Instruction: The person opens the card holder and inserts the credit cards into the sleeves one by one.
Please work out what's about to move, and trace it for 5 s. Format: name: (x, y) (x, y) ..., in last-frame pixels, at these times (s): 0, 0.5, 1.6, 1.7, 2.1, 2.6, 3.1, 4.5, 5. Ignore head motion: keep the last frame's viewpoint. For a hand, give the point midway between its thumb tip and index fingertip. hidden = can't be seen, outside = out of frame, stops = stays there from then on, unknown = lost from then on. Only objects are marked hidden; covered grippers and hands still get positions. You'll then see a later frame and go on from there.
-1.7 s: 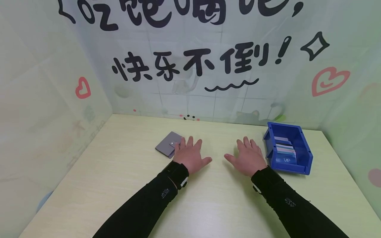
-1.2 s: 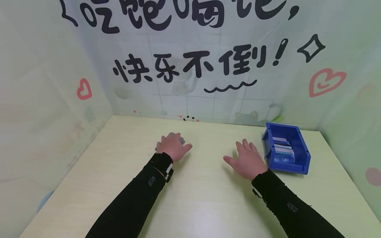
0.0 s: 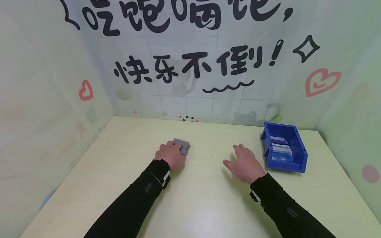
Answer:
gray card holder: (181, 148) (198, 163) (215, 179) (215, 179) (215, 180) (214, 179) (216, 180) (218, 178) (220, 179)
left hand: (181, 150) (195, 161) (213, 177) (213, 177) (212, 178) (214, 180) stops
right hand: (226, 152) (218, 156) (216, 180) (215, 179) (214, 176) (215, 176) (214, 175) (219, 175) (228, 174)

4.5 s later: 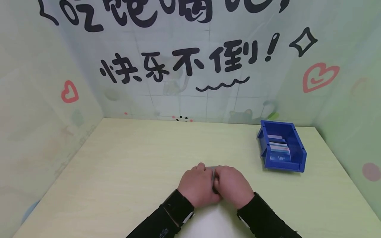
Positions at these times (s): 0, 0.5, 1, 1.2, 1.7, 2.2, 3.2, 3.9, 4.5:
gray card holder: (214, 182) (216, 182) (215, 181) (215, 181) (214, 179) (210, 179) (204, 175) stops
left hand: (212, 183) (212, 185) (211, 181) (214, 176) (212, 176) (200, 168) (192, 168) (205, 175) (206, 176)
right hand: (214, 179) (224, 176) (227, 179) (227, 179) (221, 178) (219, 181) (217, 182) stops

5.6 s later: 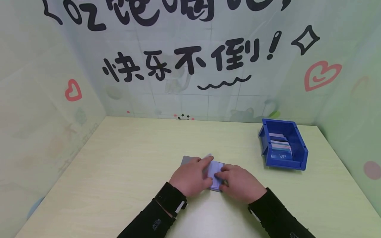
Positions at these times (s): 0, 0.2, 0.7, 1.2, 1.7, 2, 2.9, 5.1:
blue plastic bin: (283, 145) (283, 145) (283, 145) (283, 145) (283, 145) (283, 145) (283, 145) (274, 145)
left hand: (209, 165) (207, 164) (201, 163) (194, 161) (192, 164) (192, 167) (196, 168) (196, 169)
right hand: (215, 179) (215, 180) (215, 181) (217, 181) (218, 181) (218, 181) (222, 173) (263, 152)

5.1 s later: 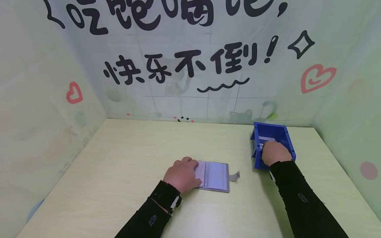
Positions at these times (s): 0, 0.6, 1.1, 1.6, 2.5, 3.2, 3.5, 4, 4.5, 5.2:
blue VIP card: hidden hidden hidden (267, 151) (222, 163) (202, 164) (200, 170) (200, 171) (202, 172) (208, 173)
left hand: (196, 171) (196, 171) (196, 170) (196, 170) (208, 158) (196, 154) (195, 159) (196, 161) (197, 163) (201, 165)
right hand: (262, 153) (261, 152) (258, 151) (263, 147) (224, 156) (214, 171) (215, 176) stops

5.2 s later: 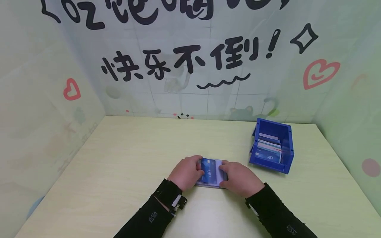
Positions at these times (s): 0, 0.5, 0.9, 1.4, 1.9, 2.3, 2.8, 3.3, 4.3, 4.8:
blue VIP card: (208, 171) (212, 172) (214, 172) (214, 172) (215, 173) (216, 174) (216, 174) (213, 169) (205, 162) (201, 168)
left hand: (201, 163) (203, 165) (204, 167) (205, 167) (206, 169) (208, 169) (208, 171) (213, 171) (204, 159) (198, 158)
right hand: (215, 174) (215, 173) (215, 173) (213, 171) (217, 165) (220, 162) (220, 160) (216, 159) (213, 164) (213, 165)

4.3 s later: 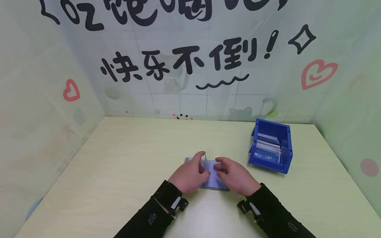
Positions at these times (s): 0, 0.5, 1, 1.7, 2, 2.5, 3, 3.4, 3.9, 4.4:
blue VIP card: (204, 163) (200, 169) stops
left hand: (203, 160) (197, 158) (194, 163) (194, 167) stops
right hand: (213, 164) (213, 166) (212, 165) (243, 150) (260, 144) (258, 147) (257, 152) stops

